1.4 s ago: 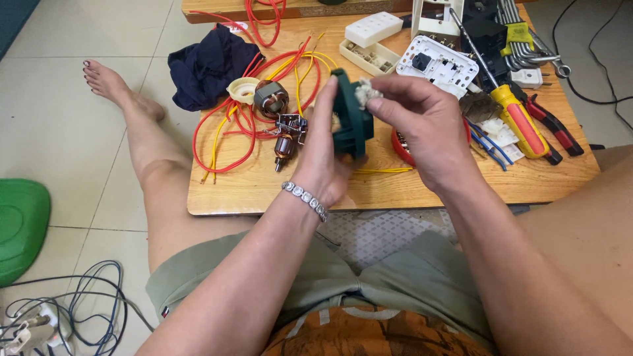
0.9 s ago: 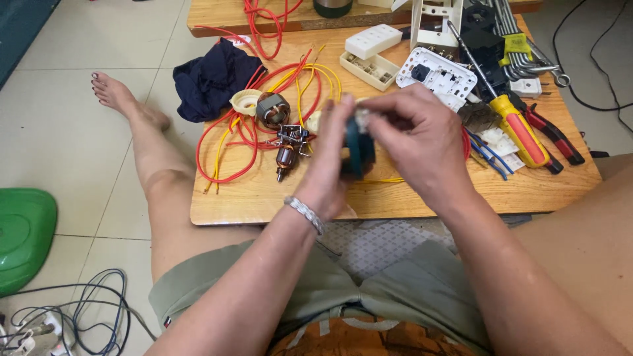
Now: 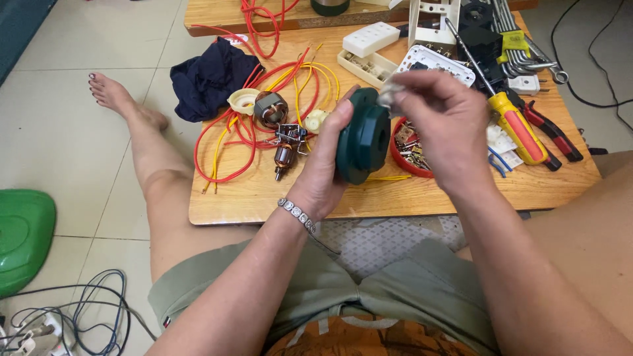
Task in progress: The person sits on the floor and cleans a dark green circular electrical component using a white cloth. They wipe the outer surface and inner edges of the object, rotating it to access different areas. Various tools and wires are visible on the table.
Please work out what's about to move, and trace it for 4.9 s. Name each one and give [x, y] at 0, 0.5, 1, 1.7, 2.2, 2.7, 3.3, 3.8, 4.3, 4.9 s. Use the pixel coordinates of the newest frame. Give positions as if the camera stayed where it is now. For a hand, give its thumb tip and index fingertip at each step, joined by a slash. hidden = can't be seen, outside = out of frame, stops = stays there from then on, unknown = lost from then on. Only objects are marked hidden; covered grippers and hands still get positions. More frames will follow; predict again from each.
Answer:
dark green round plastic housing: [364, 135] [367, 142] [364, 139] [362, 143] [327, 115] [328, 111] [324, 113] [313, 111] [317, 107] [368, 137]
small white cloth wad: [389, 94] [387, 105] [381, 97] [372, 94] [373, 112] [379, 123] [370, 124] [338, 133] [319, 135] [380, 92]
left hand: [343, 107]/[360, 88] [358, 118]/[366, 95] [343, 108]/[374, 112] [337, 108]/[375, 114] [279, 83]/[321, 92] [277, 83]/[323, 85] [272, 85]/[316, 87] [264, 81]/[304, 84] [274, 86]/[320, 84] [344, 115]/[356, 91]
right hand: [399, 99]/[396, 80] [392, 108]/[389, 100] [391, 103]/[389, 93] [382, 102]/[380, 92] [372, 123]/[371, 105] [385, 119]/[379, 117] [374, 130]/[371, 112] [342, 137]/[341, 127] [328, 137]/[324, 129] [388, 95]/[385, 93]

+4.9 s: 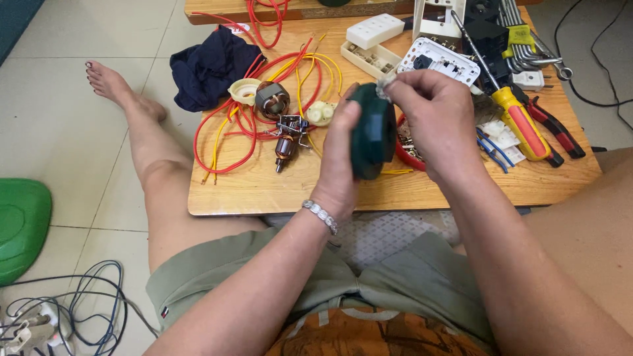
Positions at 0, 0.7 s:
dark green round plastic housing: [372, 131] [346, 109]
small white cloth wad: [385, 85] [375, 97]
left hand: [349, 107]/[359, 84] [303, 72]/[339, 82]
right hand: [392, 88]/[389, 86] [384, 104]/[384, 95]

